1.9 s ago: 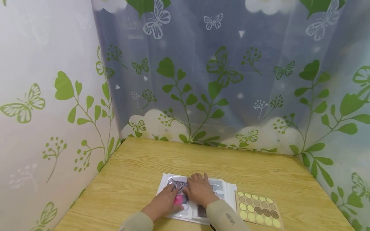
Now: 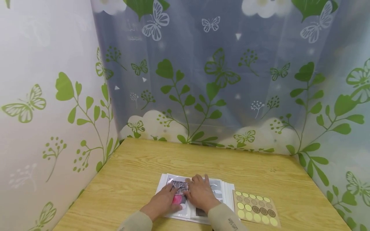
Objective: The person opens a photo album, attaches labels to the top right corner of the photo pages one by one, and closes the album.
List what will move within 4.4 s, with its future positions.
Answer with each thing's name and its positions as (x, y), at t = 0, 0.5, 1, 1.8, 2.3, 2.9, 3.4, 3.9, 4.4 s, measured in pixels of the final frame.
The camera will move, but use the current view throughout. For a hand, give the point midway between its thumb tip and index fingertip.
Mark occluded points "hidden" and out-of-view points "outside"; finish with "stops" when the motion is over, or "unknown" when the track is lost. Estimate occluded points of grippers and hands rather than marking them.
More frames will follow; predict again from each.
right hand: (186, 182) (186, 180) (185, 180) (182, 180) (183, 182) (185, 181) (188, 182) (191, 183) (195, 185)

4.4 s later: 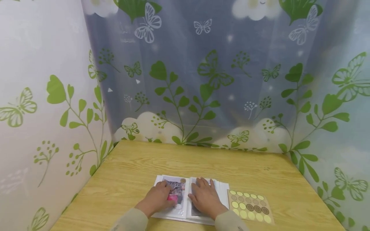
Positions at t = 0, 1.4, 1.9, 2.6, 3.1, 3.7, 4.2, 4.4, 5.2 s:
sheet of round stickers: (250, 207) (250, 207) (250, 207) (250, 207) (250, 207) (250, 206) (250, 201) (249, 196) (243, 187)
round brown sticker: (250, 207) (250, 207) (250, 207) (250, 207) (250, 207) (250, 207) (250, 200) (248, 195) (243, 187)
left hand: (174, 192) (193, 186) (207, 188) (224, 191) (229, 200) (227, 203) (230, 198) (229, 193) (226, 180)
right hand: (191, 186) (234, 188) (257, 192) (271, 203) (269, 205) (266, 209) (265, 201) (265, 197) (261, 193)

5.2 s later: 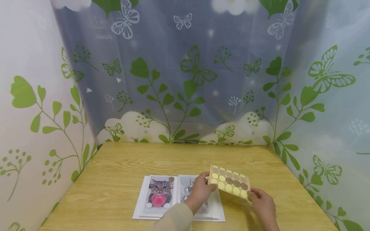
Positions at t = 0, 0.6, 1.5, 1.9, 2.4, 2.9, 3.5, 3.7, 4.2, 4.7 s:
sheet of round stickers: (230, 182) (225, 173) (218, 177) (215, 179) (215, 182) (216, 184) (216, 186) (216, 186) (219, 187) (221, 187)
round brown sticker: (230, 181) (226, 173) (219, 178) (218, 182) (218, 184) (220, 185) (219, 186) (220, 186) (221, 187) (226, 187)
left hand: (213, 176) (220, 174) (214, 175) (215, 178) (216, 181) (217, 182) (216, 183) stops
right hand: (247, 186) (241, 181) (223, 179) (217, 179) (217, 182) (219, 182) (217, 184) (218, 184) (221, 184) (226, 183)

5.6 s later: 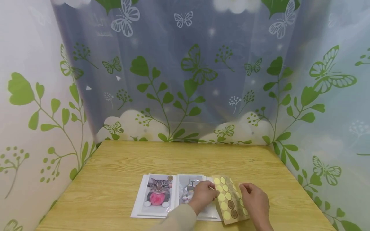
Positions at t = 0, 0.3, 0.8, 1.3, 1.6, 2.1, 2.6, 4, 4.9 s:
round brown sticker: (239, 186) (238, 186) (231, 187) (226, 187) (225, 186) (223, 186) (222, 187) (203, 176) (201, 175)
left hand: (216, 187) (218, 181) (213, 182) (201, 182) (195, 185) (193, 192) stops
right hand: (238, 182) (237, 183) (232, 183) (227, 182) (226, 182) (223, 182) (220, 182) (204, 173) (200, 172)

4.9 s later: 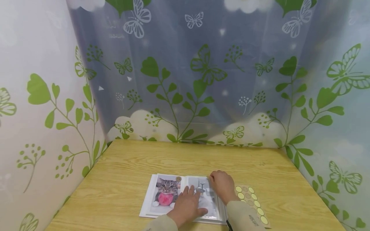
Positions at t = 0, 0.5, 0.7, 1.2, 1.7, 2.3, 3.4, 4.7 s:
right hand: (209, 174) (206, 177) (205, 177) (205, 177) (205, 178) (204, 180) (202, 183) (203, 178)

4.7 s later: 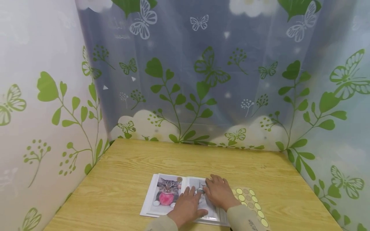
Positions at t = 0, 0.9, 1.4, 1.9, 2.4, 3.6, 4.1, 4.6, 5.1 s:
right hand: (204, 179) (207, 182) (204, 185) (205, 184) (205, 184) (202, 180) (204, 181) (206, 184) (212, 188)

